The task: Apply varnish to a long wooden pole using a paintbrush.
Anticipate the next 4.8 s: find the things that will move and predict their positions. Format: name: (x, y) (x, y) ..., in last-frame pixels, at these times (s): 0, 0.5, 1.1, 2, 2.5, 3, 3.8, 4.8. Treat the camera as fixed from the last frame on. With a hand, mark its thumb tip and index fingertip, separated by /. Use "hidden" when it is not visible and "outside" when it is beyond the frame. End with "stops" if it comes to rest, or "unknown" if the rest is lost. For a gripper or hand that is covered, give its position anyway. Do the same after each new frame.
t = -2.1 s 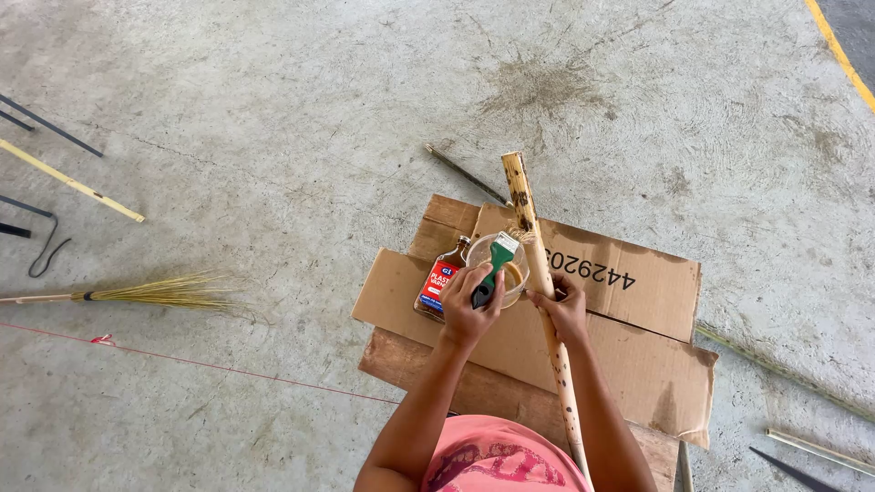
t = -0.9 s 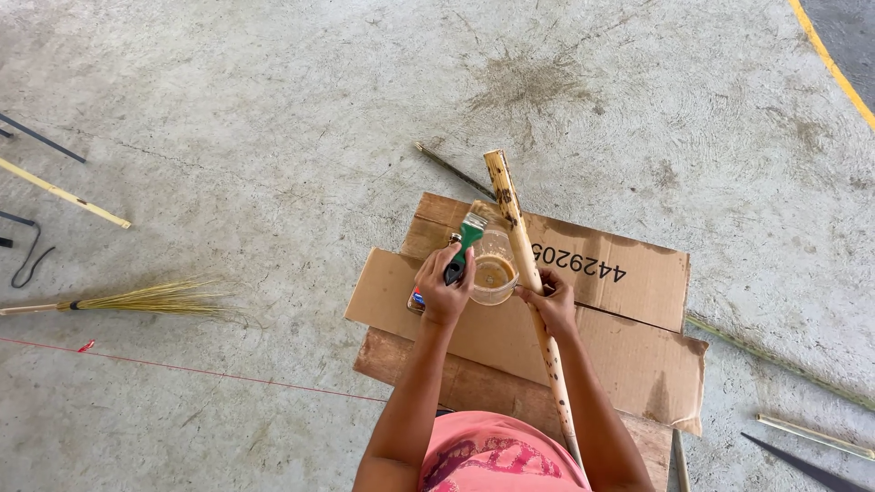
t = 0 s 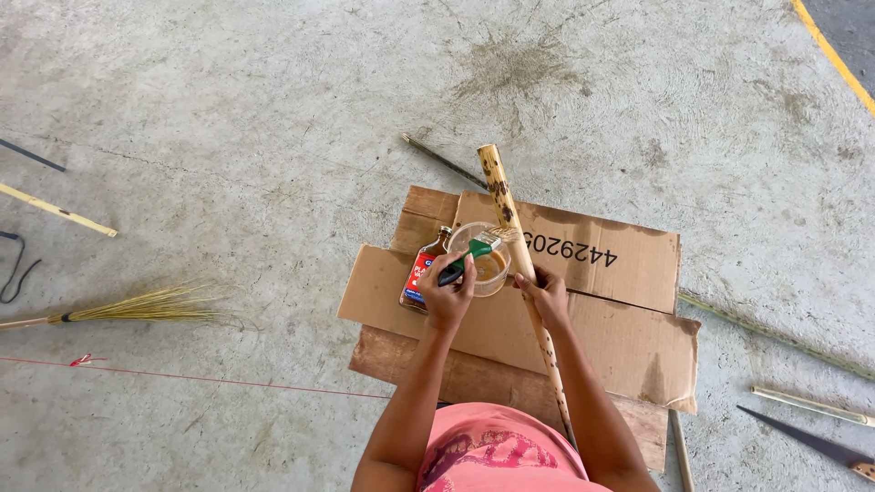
green and black paintbrush: (476, 250) (462, 249) (478, 258) (460, 262) (477, 259) (491, 260) (455, 261) (493, 265)
left hand: (470, 257)/(461, 256) (460, 255)/(450, 252) (466, 265)/(460, 264) (444, 269)/(440, 269) (474, 269)/(465, 265) (492, 270)/(484, 268) (466, 265)/(459, 265) (493, 276)/(485, 272)
right hand: (517, 276)/(520, 268) (511, 279)/(518, 268) (527, 274)/(518, 271) (529, 275)/(523, 272) (534, 269)/(520, 280) (535, 270)/(521, 277) (540, 266)/(528, 272) (498, 291)/(516, 257)

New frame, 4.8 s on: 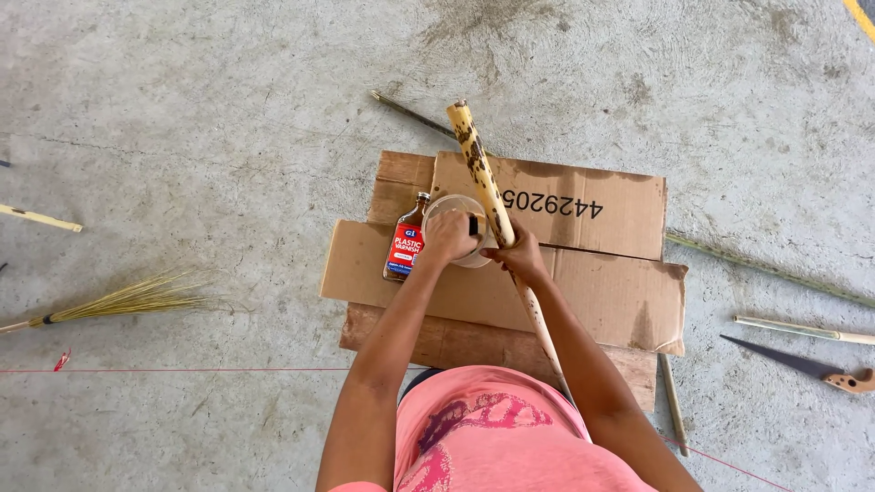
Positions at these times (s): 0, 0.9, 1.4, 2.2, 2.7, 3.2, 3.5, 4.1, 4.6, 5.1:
green and black paintbrush: (473, 225) (467, 222) (471, 228) (481, 240) (467, 229) (421, 223) (416, 225) (408, 220) (413, 219) (434, 210)
long pale wooden pole with dark spots: (518, 268) (523, 272) (523, 273) (524, 274) (522, 271) (535, 265) (543, 266) (532, 254) (522, 263) (523, 261)
left hand: (473, 237)/(465, 233) (464, 234)/(472, 219) (478, 232)/(479, 226) (473, 241)/(486, 236) (463, 237)/(473, 231) (403, 212)/(405, 213) (393, 211)/(396, 212) (371, 213)/(377, 213) (378, 210)/(386, 216) (410, 205)/(413, 206)
right hand: (480, 252)/(495, 215) (496, 264)/(495, 234) (500, 263)/(492, 232) (486, 254)/(502, 218) (484, 259)/(500, 230) (512, 247)/(523, 220) (530, 227)/(535, 214) (510, 229)/(519, 201) (498, 247)/(508, 217) (501, 245)/(512, 216)

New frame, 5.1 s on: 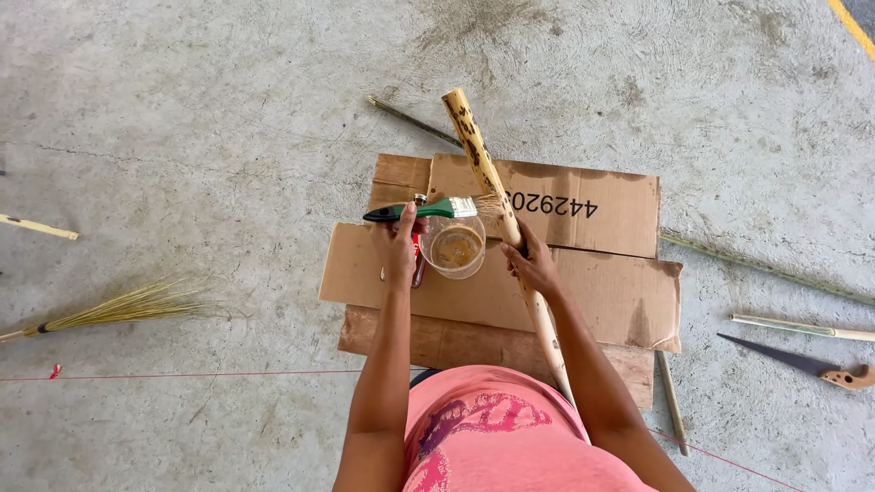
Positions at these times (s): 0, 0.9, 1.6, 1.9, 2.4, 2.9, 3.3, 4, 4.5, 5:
green and black paintbrush: (435, 209) (453, 210) (421, 215) (435, 218) (440, 224) (435, 227) (417, 204) (416, 203) (416, 204) (446, 203)
long pale wooden pole with dark spots: (522, 260) (525, 259) (520, 265) (517, 264) (523, 263) (521, 265) (521, 257) (513, 245) stops
left hand: (410, 204)/(413, 206) (442, 210)/(438, 214) (407, 211)/(409, 218) (417, 212)/(417, 216) (422, 218)/(424, 225) (412, 221)/(415, 228) (399, 206)/(402, 210) (392, 207)/(392, 211) (404, 208)/(398, 212) (447, 204)/(430, 205)
right hand: (500, 245)/(511, 216) (506, 241)/(520, 229) (509, 241)/(505, 238) (510, 240)/(500, 235) (502, 250)/(507, 232) (503, 247)/(511, 231) (507, 240)/(509, 222) (507, 222)/(497, 205) (491, 238)/(502, 216) (490, 236)/(502, 212)

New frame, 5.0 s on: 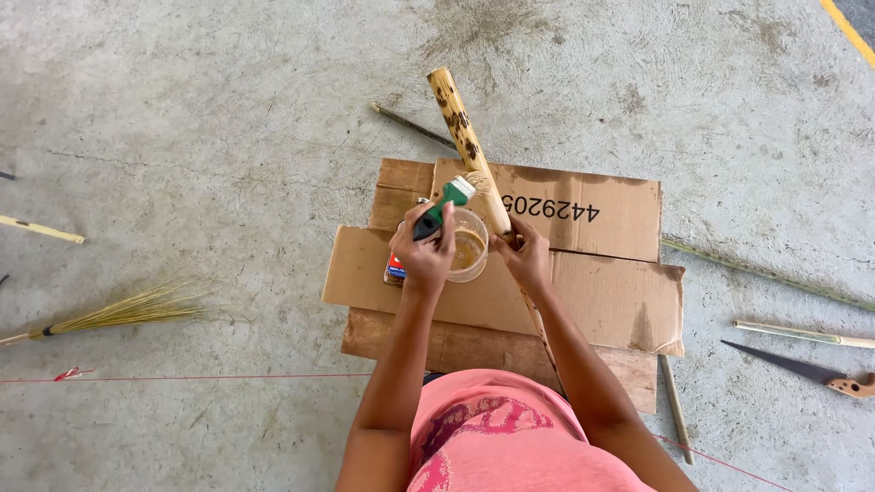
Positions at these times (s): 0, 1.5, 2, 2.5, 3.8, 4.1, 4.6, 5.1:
green and black paintbrush: (448, 204) (436, 217) (433, 209) (458, 209) (485, 215) (481, 207) (472, 187) (504, 208)
long pale wooden pole with dark spots: (513, 251) (522, 249) (518, 253) (516, 251) (520, 252) (519, 253) (515, 256) (539, 241)
left hand: (449, 205)/(432, 206) (417, 219)/(419, 225) (430, 212)/(420, 216) (459, 218)/(441, 216) (491, 225)/(476, 219) (491, 217)/(478, 215) (485, 199)/(469, 201) (509, 218)/(493, 214)
right hand: (492, 237)/(505, 213) (510, 230)/(511, 219) (512, 229)/(503, 225) (507, 231)/(501, 233) (520, 233)/(510, 222) (504, 254)/(507, 240) (511, 278)/(513, 253) (542, 247)/(533, 239)

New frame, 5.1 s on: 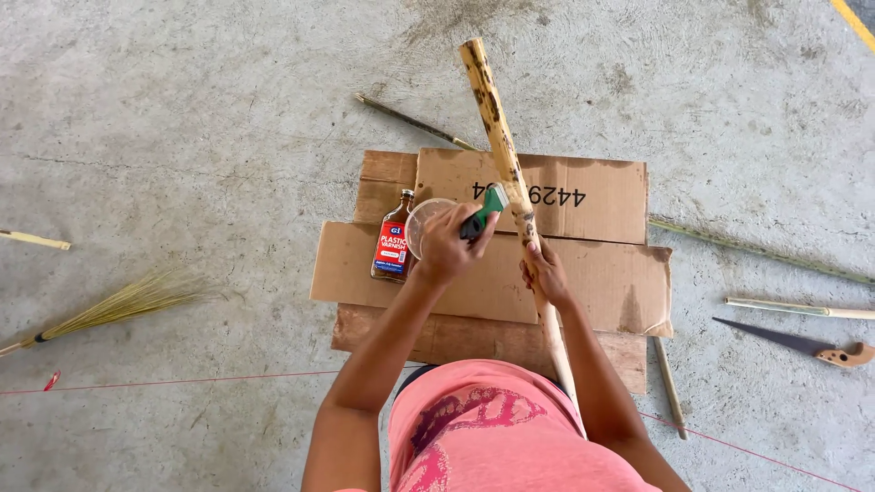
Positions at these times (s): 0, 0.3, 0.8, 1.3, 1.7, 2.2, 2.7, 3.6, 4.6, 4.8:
green and black paintbrush: (489, 208) (482, 194) (487, 217) (465, 179) (456, 177) (454, 144) (402, 154) (463, 228) (466, 241) (465, 238)
long pale wooden pole with dark spots: (528, 236) (520, 236) (519, 238) (514, 236) (514, 237) (510, 233) (512, 237) (507, 251) stops
left hand: (495, 217)/(479, 213) (492, 209)/(476, 204) (494, 227)/(479, 226) (474, 191)/(461, 192) (464, 184)/(453, 192) (465, 145)/(450, 148) (407, 155)/(396, 165) (469, 233)/(461, 226) (472, 242)/(463, 236) (474, 246)/(465, 234)
right hand: (531, 243)/(522, 235) (524, 244)/(514, 241) (509, 255)/(520, 245) (506, 254)/(519, 247) (505, 254)/(518, 248) (503, 256)/(516, 249) (504, 256)/(517, 248) (499, 261)/(499, 246) stops

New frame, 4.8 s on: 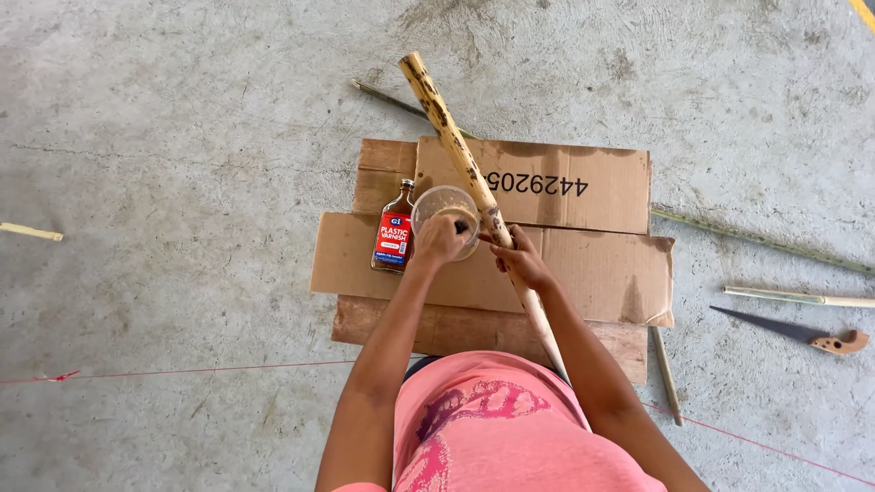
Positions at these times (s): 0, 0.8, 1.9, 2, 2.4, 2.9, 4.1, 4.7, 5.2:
green and black paintbrush: (461, 227) (405, 213) (406, 211) (404, 206) (394, 207) (408, 218) (478, 202) (478, 201) (467, 158)
long pale wooden pole with dark spots: (502, 238) (532, 226) (516, 226) (517, 225) (519, 197) (523, 202) stops
left hand: (470, 235)/(461, 222) (384, 214)/(380, 209) (374, 198)/(386, 210) (373, 197)/(383, 209) (363, 194)/(372, 205) (376, 208)/(382, 222) (475, 203)/(465, 218) (476, 202)/(464, 214) (468, 163)/(454, 175)
right hand: (492, 245)/(496, 234) (526, 235)/(531, 221) (510, 239)/(517, 239) (513, 237)/(518, 241) (512, 216)/(519, 209) (517, 221)/(525, 207) (511, 235)/(528, 221) (513, 232)/(527, 216) (522, 226)/(519, 216)

